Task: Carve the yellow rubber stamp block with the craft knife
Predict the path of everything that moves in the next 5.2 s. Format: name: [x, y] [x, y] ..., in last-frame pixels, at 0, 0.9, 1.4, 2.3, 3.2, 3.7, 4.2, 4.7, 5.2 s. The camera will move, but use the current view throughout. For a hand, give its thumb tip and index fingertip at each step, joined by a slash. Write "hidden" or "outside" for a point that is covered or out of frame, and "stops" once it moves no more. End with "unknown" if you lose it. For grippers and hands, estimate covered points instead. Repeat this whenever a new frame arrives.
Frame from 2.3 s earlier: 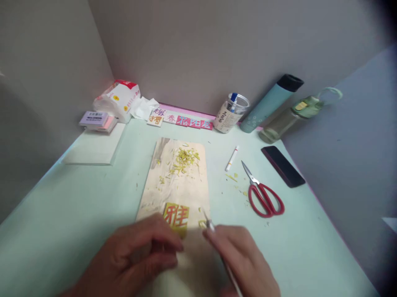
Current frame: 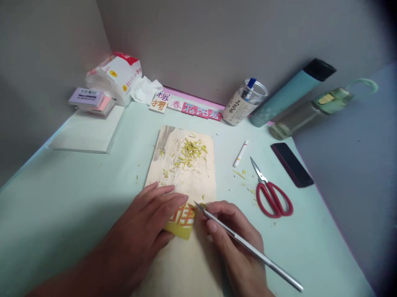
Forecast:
yellow rubber stamp block: [181, 219] [173, 217] [177, 225] [179, 223] [180, 222] [180, 222] [179, 222] [175, 220] [175, 222]
silver craft knife: [248, 246] [253, 235] [247, 246] [239, 275] [218, 277] [221, 277] [222, 282] [238, 285] [237, 283]
left hand: [167, 223]/[186, 201] [162, 222]/[178, 191] [164, 223]/[184, 201] [164, 226]/[186, 203] [161, 228]/[185, 206] [161, 227]/[185, 205] [167, 225]/[186, 207] [172, 231]/[181, 202] [177, 237]/[182, 205]
right hand: [208, 220]/[207, 218] [221, 224]/[214, 221] [206, 229]/[202, 233] [191, 243]/[188, 251] [188, 242]/[182, 254] [190, 243]/[185, 256] [188, 242]/[190, 259] [190, 236]/[197, 256] [192, 237]/[200, 256]

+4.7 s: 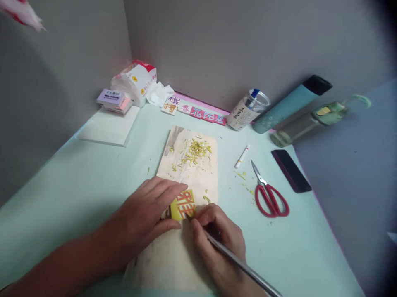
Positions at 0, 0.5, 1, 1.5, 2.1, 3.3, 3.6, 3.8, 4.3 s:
silver craft knife: [234, 258] [234, 256] [234, 254] [235, 254] [204, 268] [213, 264] [217, 268] [218, 271] [220, 264]
right hand: [195, 219]/[201, 235] [197, 220]/[203, 236] [197, 219]/[202, 234] [197, 219]/[203, 235] [191, 232]/[186, 247] [197, 232]/[194, 250] [197, 236]/[191, 252] [195, 242]/[190, 256] [199, 231]/[197, 250]

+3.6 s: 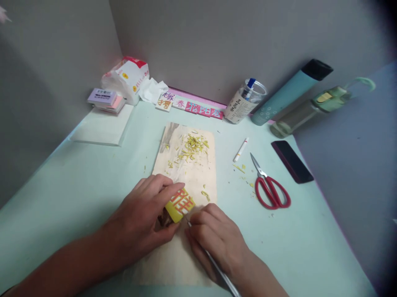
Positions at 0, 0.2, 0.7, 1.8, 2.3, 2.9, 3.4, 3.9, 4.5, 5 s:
left hand: [173, 213]/[186, 186] [173, 213]/[186, 187] [172, 214]/[186, 189] [172, 214]/[186, 189] [173, 213]/[187, 189] [175, 214]/[191, 200] [177, 214]/[190, 203] stops
right hand: [194, 232]/[188, 248] [192, 238]/[186, 252] [196, 227]/[194, 245] [197, 227]/[195, 245] [196, 228]/[194, 246] [195, 228]/[194, 248] [195, 227]/[192, 247] [194, 229]/[191, 247] [198, 224]/[196, 243] [196, 225]/[195, 243]

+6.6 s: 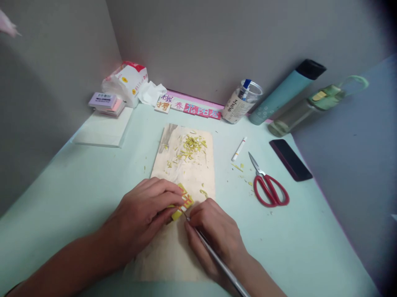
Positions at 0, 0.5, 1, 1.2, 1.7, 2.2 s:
silver craft knife: [215, 256] [215, 258] [219, 258] [220, 257] [224, 258] [235, 231]
left hand: [175, 205]/[186, 205] [177, 204]/[184, 210] [177, 203]/[181, 212] [173, 207]/[175, 219] [167, 191]/[167, 193] [161, 189]/[161, 184]
right hand: [191, 223]/[193, 241] [191, 224]/[190, 241] [192, 224]/[192, 240] [193, 223]/[193, 238] [194, 224]/[194, 237] [208, 203]/[203, 207]

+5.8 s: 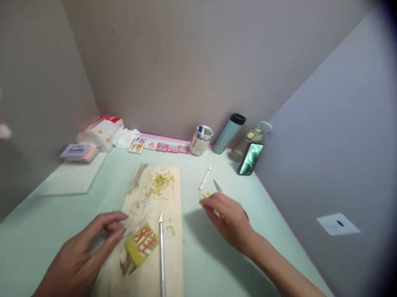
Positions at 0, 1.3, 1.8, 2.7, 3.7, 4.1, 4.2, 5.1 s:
yellow rubber stamp block: [142, 244] [146, 253] [149, 252] stops
silver craft knife: [162, 256] [197, 251] [214, 241] [202, 279] [200, 289] [197, 290] [197, 288] [196, 295]
left hand: [118, 232]/[119, 221] [130, 271]/[145, 233] [133, 262]/[148, 231] [142, 261]/[151, 232] stops
right hand: [208, 205]/[202, 207] [188, 249]/[170, 256] [186, 230]/[189, 233] [164, 261]/[166, 271] [160, 267]/[164, 280] [158, 265]/[162, 281] [158, 265]/[163, 281] [159, 271]/[165, 290]

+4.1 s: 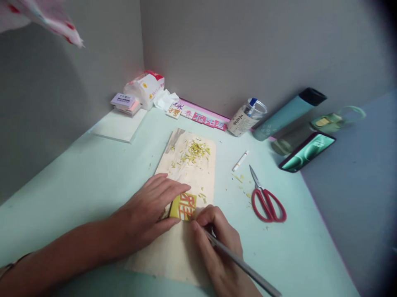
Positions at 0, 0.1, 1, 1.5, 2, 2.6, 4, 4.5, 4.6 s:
yellow rubber stamp block: [183, 207] [183, 207] [183, 208] [181, 217] [181, 219] [185, 226] stops
silver craft knife: [236, 258] [236, 257] [236, 263] [242, 250] [242, 240] [243, 242] [243, 247] [241, 260] [241, 260]
left hand: [178, 212]/[191, 192] [178, 212]/[191, 192] [176, 213]/[189, 190] [179, 234]/[195, 201] [168, 231]/[188, 204] [174, 230]/[193, 205] [177, 232]/[193, 203] stops
right hand: [197, 221]/[201, 236] [197, 222]/[202, 237] [199, 227]/[205, 246] [202, 222]/[207, 237] [203, 214]/[208, 231] [202, 214]/[207, 229] [201, 218]/[207, 234] [200, 220]/[205, 237] [200, 221]/[205, 238]

